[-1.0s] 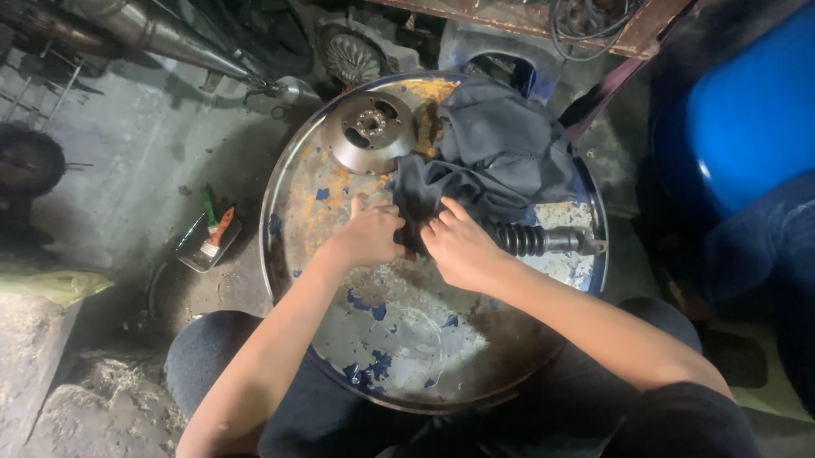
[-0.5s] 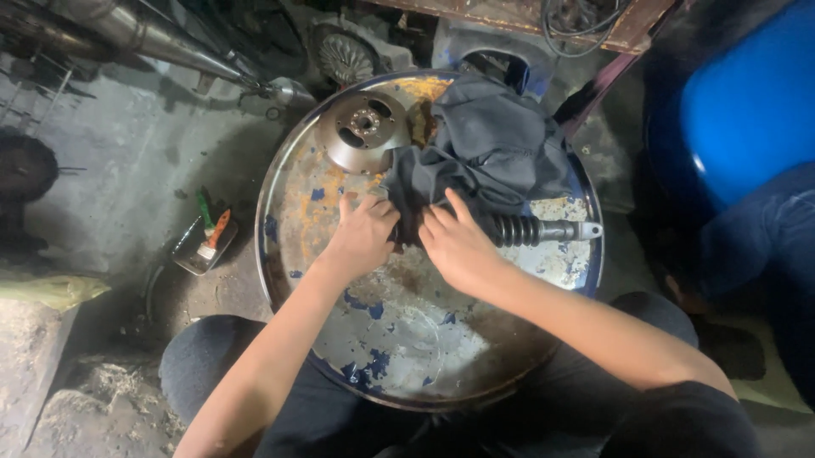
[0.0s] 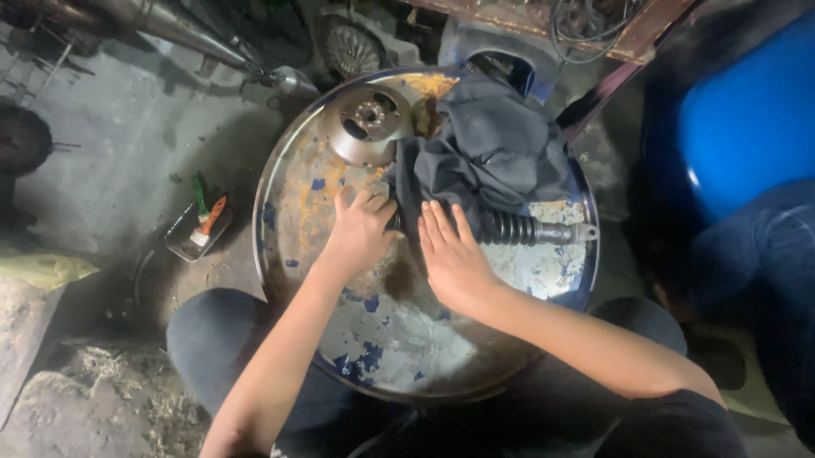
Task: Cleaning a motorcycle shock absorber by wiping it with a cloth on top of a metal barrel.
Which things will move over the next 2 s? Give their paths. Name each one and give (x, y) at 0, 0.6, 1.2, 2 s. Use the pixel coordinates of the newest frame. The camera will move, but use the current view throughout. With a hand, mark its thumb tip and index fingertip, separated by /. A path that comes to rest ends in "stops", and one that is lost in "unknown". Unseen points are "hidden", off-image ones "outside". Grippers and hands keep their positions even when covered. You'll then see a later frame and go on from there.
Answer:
right hand: (433, 272)/(421, 221) (411, 268)/(420, 212) stops

